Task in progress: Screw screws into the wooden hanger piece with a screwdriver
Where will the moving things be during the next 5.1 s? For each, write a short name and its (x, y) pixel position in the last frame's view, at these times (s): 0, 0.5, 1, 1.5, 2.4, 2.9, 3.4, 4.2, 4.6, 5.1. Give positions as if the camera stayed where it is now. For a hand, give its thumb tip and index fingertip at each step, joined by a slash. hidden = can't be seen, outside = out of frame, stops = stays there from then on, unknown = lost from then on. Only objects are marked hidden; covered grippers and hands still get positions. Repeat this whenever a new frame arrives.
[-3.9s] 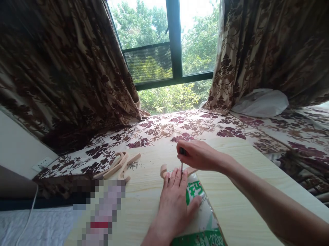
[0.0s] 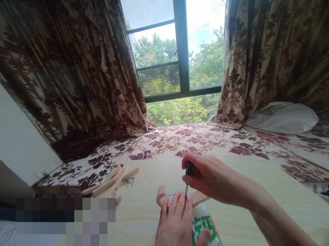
left hand: (194, 232)/(190, 196) (204, 234)/(191, 199) (204, 234)/(192, 198) (204, 235)/(193, 199) (204, 234)/(193, 198) (197, 232)/(192, 198) (200, 236)/(193, 198) (206, 235)/(193, 198) (208, 232)/(192, 199) (208, 232)/(193, 198)
right hand: (189, 177)/(186, 173) (181, 174)/(186, 174) (180, 175)/(185, 175) (178, 176)/(189, 178) (180, 177)/(186, 180) (181, 178)/(187, 181) (183, 174)/(189, 178) (180, 173)/(188, 178) stops

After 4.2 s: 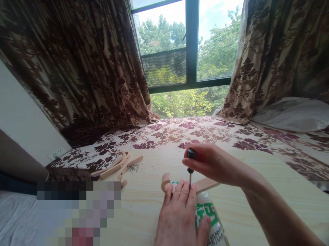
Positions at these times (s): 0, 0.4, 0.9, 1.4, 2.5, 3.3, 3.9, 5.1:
left hand: (206, 218)/(195, 185) (209, 216)/(195, 186) (209, 216)/(196, 185) (206, 215)/(196, 185) (209, 225)/(199, 189) (212, 224)/(194, 187) (211, 222)/(193, 188) (210, 225)/(195, 189)
right hand: (185, 161)/(193, 167) (185, 163)/(195, 168) (184, 163)/(196, 166) (183, 161)/(195, 165) (182, 156)/(194, 160) (186, 158)/(194, 158) (186, 163)/(193, 163) (185, 161)/(195, 162)

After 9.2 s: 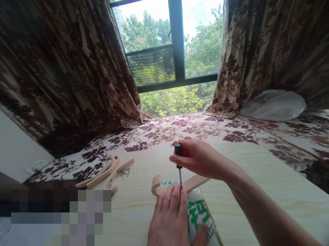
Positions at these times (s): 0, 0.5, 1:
right hand: (173, 157)/(185, 159) (172, 159)/(181, 162) (173, 162)/(179, 165)

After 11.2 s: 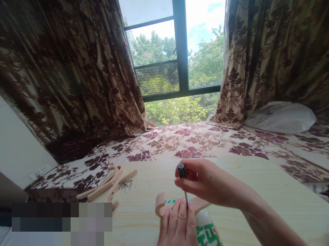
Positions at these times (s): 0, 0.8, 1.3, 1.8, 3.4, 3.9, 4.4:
black-handled screwdriver: (183, 178) (184, 176) (187, 177) (184, 176) (188, 204) stops
curved wooden hanger hook: (181, 208) (182, 208) (182, 210) (181, 207) (182, 242) (181, 240) (180, 237)
left hand: (182, 223)/(191, 205) outside/(192, 205) outside/(190, 212) outside/(189, 216) outside/(198, 237) unknown
right hand: (178, 181)/(185, 186) (177, 177)/(188, 182) (182, 181)/(187, 187) (182, 183)/(185, 186) (184, 215)/(189, 219) (187, 216)/(190, 221) (194, 216)/(187, 216)

